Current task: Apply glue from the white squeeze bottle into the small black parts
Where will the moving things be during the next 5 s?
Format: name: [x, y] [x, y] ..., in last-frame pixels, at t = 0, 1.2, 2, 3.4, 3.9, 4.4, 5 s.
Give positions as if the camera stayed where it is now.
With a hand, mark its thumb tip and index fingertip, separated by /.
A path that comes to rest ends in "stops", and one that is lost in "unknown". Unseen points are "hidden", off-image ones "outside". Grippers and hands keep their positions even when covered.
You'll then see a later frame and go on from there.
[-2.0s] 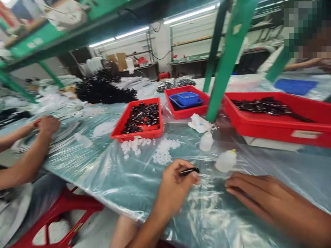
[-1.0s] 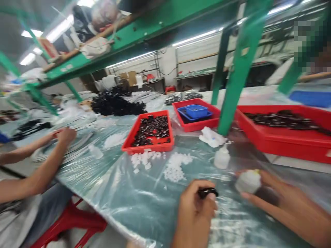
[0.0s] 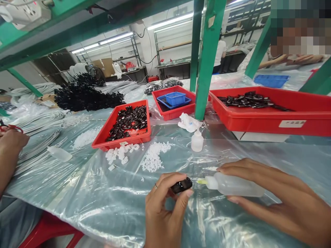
white squeeze bottle with yellow nozzle: [234, 185] [247, 183] [241, 184] [245, 182] stops
small glossy black part: [182, 185] [183, 187] [190, 194] [195, 195] [198, 196] [198, 197] [193, 194]
left hand: [186, 187]/[185, 177] [189, 190]/[191, 180] [194, 196]/[198, 187] [195, 198]/[202, 187] [196, 200]/[202, 188] [197, 202]/[204, 190] [192, 198]/[201, 186]
right hand: [233, 195]/[223, 173] [233, 189]/[230, 170] [229, 191]/[224, 174] [238, 192]/[232, 173] [240, 192]/[232, 173] [238, 193]/[230, 172] [237, 190]/[230, 170]

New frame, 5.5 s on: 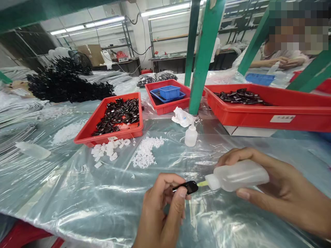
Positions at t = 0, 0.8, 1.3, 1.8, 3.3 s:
white squeeze bottle with yellow nozzle: [238, 176] [239, 175] [240, 176] [241, 178] [218, 162]
small glossy black part: [187, 187] [189, 189] [189, 189] [191, 192] [182, 180]
left hand: [182, 183]/[184, 186] [184, 185]/[185, 188] [183, 184]/[186, 187] [184, 186]/[187, 189] [182, 177]/[182, 175]
right hand: [231, 186]/[227, 168] [235, 187]/[228, 166] [236, 190]/[227, 167] [238, 192]/[229, 169] [215, 169]/[212, 154]

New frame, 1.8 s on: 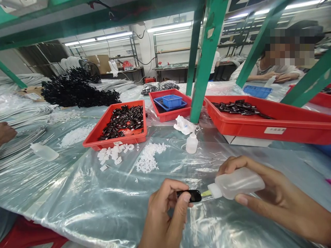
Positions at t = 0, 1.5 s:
white squeeze bottle with yellow nozzle: [237, 183] [216, 168]
small glossy black part: [191, 196] [183, 184]
left hand: [185, 189]/[188, 194] [184, 181]/[183, 180]
right hand: [234, 197]/[226, 176] [214, 175]/[211, 162]

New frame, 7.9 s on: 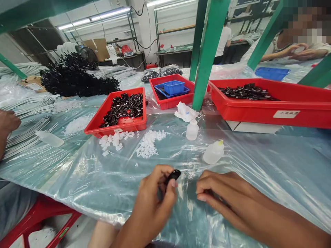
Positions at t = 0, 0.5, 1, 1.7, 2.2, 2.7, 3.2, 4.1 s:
white squeeze bottle with yellow nozzle: [214, 152] [214, 152] [214, 161] [219, 166] [220, 164] [219, 166] [220, 167] [223, 167]
small glossy black part: [174, 176] [169, 169] [172, 172] [173, 175] [175, 179] [177, 179] [177, 181] [178, 183]
left hand: [174, 179]/[176, 178] [169, 170]/[170, 168] [170, 176]/[170, 169] [171, 180]/[176, 171] [175, 184]/[180, 172] [177, 184]/[183, 172] [178, 186]/[184, 173] [176, 188]/[184, 171]
right hand: [201, 194]/[199, 201] [220, 159]/[228, 156] [209, 173]/[204, 149] [215, 171]/[210, 156] [213, 169]/[210, 160] [214, 174]/[210, 162] [213, 171]/[211, 161] [216, 172]/[214, 161]

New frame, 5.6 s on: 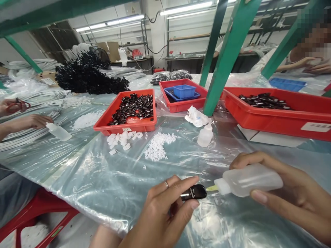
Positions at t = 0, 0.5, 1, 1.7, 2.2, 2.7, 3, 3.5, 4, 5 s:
white squeeze bottle with yellow nozzle: [249, 180] [249, 185] [249, 186] [250, 187] [249, 186] [250, 185] [248, 185] [251, 189] [253, 190] [236, 158]
small glossy black part: [194, 192] [197, 197] [197, 197] [197, 197] [197, 198] [198, 197] [196, 196] [198, 204] [199, 206] [182, 174]
left hand: [193, 202]/[200, 178] [188, 192]/[194, 215] [188, 192]/[187, 219] [190, 194]/[186, 221] [189, 194]/[185, 221] [189, 194]/[185, 221] [189, 193]/[187, 221] [191, 193]/[183, 225] [191, 195]/[185, 226] [177, 174]/[189, 179]
right hand: [245, 186]/[238, 170] [246, 194]/[237, 172] [246, 193]/[237, 174] [248, 195]/[237, 175] [246, 195]/[235, 177] [248, 196]/[237, 172] [244, 193]/[236, 174] [245, 196]/[237, 177] [245, 197]/[237, 178] [235, 164]/[228, 144]

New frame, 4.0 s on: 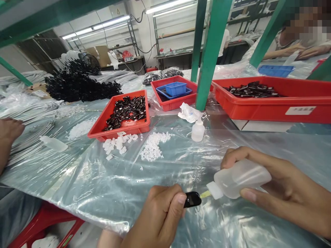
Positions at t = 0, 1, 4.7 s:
white squeeze bottle with yellow nozzle: [239, 178] [224, 149] [221, 153]
small glossy black part: [192, 200] [176, 171] hidden
left hand: [183, 190]/[180, 221] [170, 171]/[183, 175] unknown
right hand: [233, 186]/[225, 169] [224, 155]/[218, 136] outside/[329, 113]

